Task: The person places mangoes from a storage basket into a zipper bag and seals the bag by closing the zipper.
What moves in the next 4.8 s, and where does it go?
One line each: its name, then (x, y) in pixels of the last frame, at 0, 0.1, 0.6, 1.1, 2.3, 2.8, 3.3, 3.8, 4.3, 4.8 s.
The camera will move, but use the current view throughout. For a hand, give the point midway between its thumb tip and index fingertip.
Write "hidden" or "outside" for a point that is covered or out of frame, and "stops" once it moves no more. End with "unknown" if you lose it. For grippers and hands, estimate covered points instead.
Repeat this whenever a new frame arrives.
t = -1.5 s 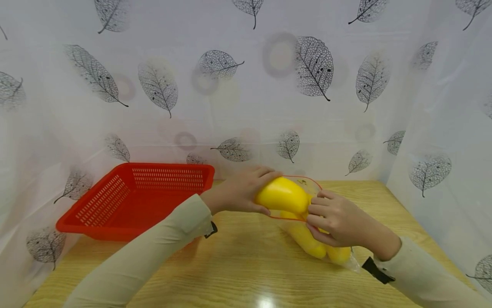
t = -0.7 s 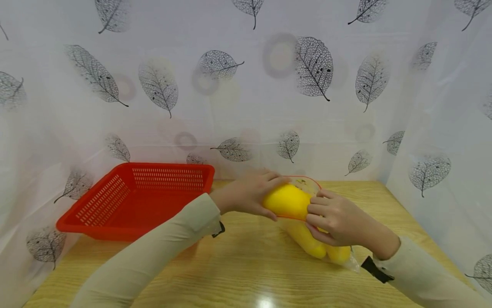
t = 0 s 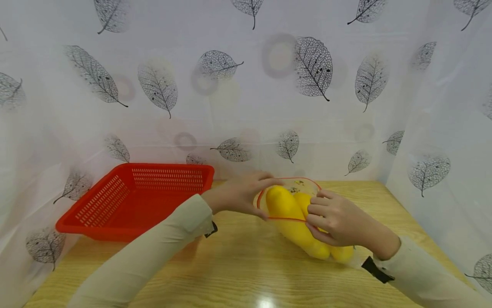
clear zipper bag with red seal: (307, 222) (307, 222) (307, 222) (310, 221) (300, 211) (293, 220) (290, 209) stops
yellow mango: (287, 209) (287, 210) (288, 209) (291, 207) (297, 206) (291, 216) (286, 199) (284, 195) (282, 197) (280, 199)
left hand: (277, 203) (272, 201) (263, 189) (269, 183) (262, 177) (257, 186) (250, 172) (238, 173) (235, 173) (232, 169)
right hand: (308, 225) (308, 225) (310, 224) (317, 221) (346, 191) (343, 184) (337, 169) (335, 164) (315, 161) (252, 169)

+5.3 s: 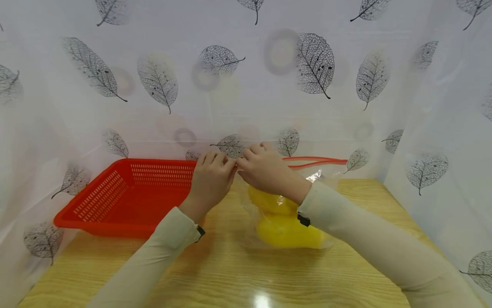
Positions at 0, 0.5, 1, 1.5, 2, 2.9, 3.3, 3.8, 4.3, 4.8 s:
right hand: (239, 167) (236, 165) (244, 167) (251, 168) (250, 169) (257, 171) (261, 171) (266, 172) (270, 172) (276, 172)

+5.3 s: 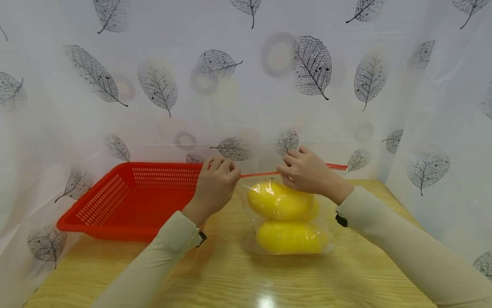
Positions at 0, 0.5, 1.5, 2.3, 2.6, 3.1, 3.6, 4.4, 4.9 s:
right hand: (282, 172) (288, 171) (301, 170) (310, 170) (313, 170) (318, 168) (323, 169) (331, 169) (333, 168)

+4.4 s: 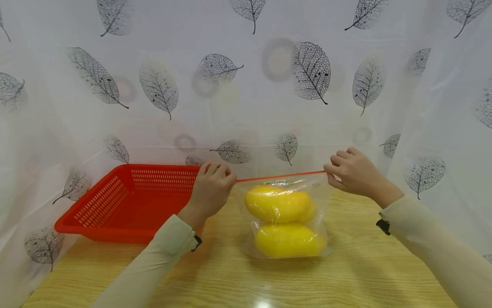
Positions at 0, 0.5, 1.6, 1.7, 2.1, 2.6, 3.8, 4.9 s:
clear zipper bag with red seal: (285, 216) (286, 216) (286, 217) (286, 217) (285, 217) (285, 219) (276, 230) (273, 236)
yellow mango: (278, 205) (278, 205) (278, 206) (277, 206) (277, 206) (277, 208) (258, 220) (251, 224)
left hand: (233, 180) (233, 179) (232, 179) (232, 179) (232, 179) (240, 178) (239, 189) (233, 198)
right hand: (330, 171) (333, 171) (334, 174) (334, 174) (335, 174) (337, 177) (326, 195) (321, 260)

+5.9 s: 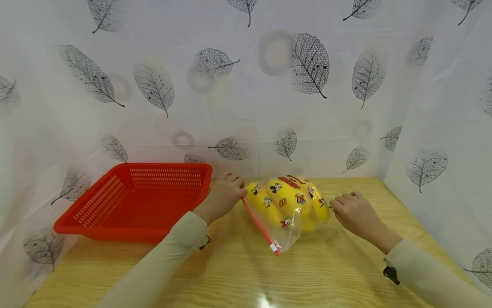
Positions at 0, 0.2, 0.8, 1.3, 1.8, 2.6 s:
clear zipper bag with red seal: (284, 210) (284, 215) (286, 217) (302, 207) (322, 199) hidden
yellow mango: (261, 202) (260, 209) (262, 212) (279, 201) (298, 195) hidden
left hand: (242, 196) (244, 203) (249, 203) (265, 192) (278, 188) unknown
right hand: (332, 208) (333, 214) (323, 210) (339, 198) (364, 190) unknown

